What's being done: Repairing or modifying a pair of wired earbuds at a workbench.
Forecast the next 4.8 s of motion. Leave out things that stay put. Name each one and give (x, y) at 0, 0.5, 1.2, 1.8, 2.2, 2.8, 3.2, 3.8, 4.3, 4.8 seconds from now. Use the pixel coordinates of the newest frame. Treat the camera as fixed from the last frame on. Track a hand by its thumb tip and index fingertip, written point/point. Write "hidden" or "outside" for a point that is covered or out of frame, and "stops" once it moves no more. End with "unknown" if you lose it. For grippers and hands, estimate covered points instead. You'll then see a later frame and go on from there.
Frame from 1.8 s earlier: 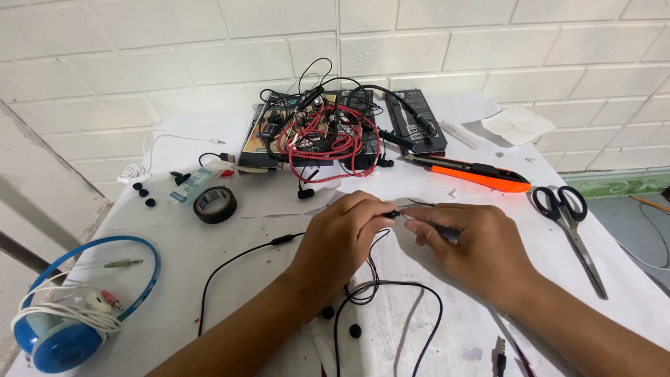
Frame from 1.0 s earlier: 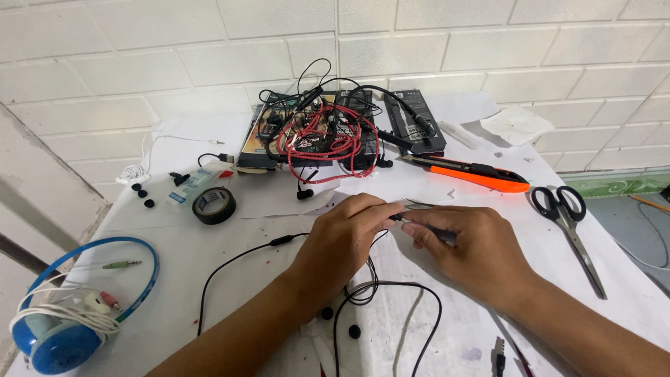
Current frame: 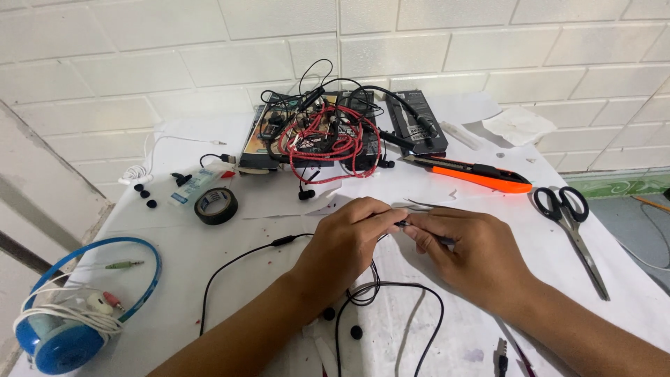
black wired earbuds: (401, 223) (402, 220) (401, 218) (398, 216) (395, 213) stops
slim gray precision screwdriver: (442, 240) (443, 240) (445, 236) (446, 230) (446, 224) (446, 223) (446, 224) (435, 231) (442, 226) (442, 226)
left hand: (382, 233)/(402, 212) (387, 230)/(405, 211) (391, 228)/(405, 207) (391, 227)/(401, 208) (385, 223)/(400, 203) (388, 217)/(396, 199) stops
right hand: (415, 239)/(409, 224) (418, 239)/(403, 221) (415, 232)/(410, 214) (417, 226)/(408, 217) (416, 224)/(408, 220) (416, 223)/(410, 216) (416, 222)/(413, 218) (406, 237)/(409, 228) (414, 231)/(404, 214) (413, 230)/(402, 210)

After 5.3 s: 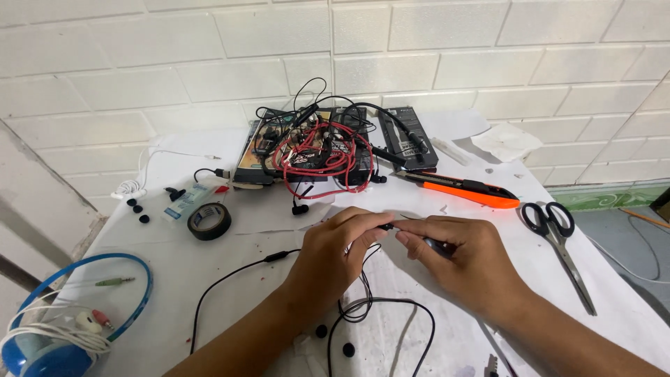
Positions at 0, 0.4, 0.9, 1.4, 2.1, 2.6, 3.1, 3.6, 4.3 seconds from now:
black wired earbuds: (385, 226) (388, 229) (390, 232) (389, 235) (390, 240) (390, 241) (392, 241) (393, 241) (392, 235)
left hand: (380, 238)/(391, 217) (380, 240)/(392, 219) (383, 241)/(393, 223) (382, 246)/(392, 224) (378, 251)/(392, 227) (379, 251)/(394, 230) (378, 253)/(394, 228) (390, 239)/(401, 231) (389, 232)/(400, 222)
right hand: (407, 248)/(396, 227) (408, 249)/(398, 228) (407, 249)/(397, 230) (405, 251)/(396, 229) (403, 249)/(397, 235) (404, 250)/(395, 235) (401, 253)/(390, 240) (404, 245)/(389, 238) (404, 238)/(401, 254)

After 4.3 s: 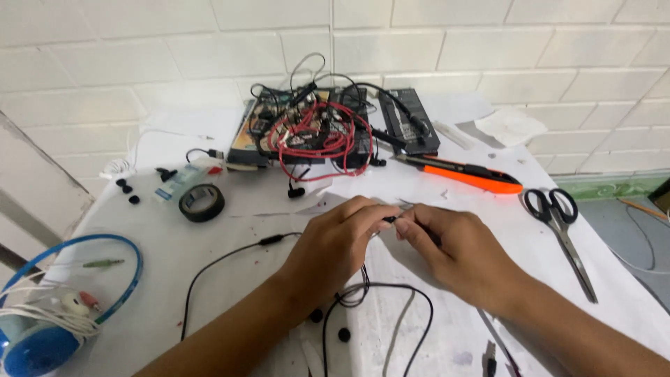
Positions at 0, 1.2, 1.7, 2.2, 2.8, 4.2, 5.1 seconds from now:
left hand: (387, 218)/(398, 207) (381, 226)/(388, 205) (377, 222)/(388, 208) (376, 222)/(386, 205) (372, 224)/(392, 207) (381, 226)/(390, 206) (384, 230)/(392, 209)
right hand: (402, 224)/(398, 240) (408, 218)/(413, 235) (406, 223)/(398, 223) (400, 232)/(391, 229) (399, 233)/(394, 227) (406, 234)/(402, 223) (403, 237)/(404, 225)

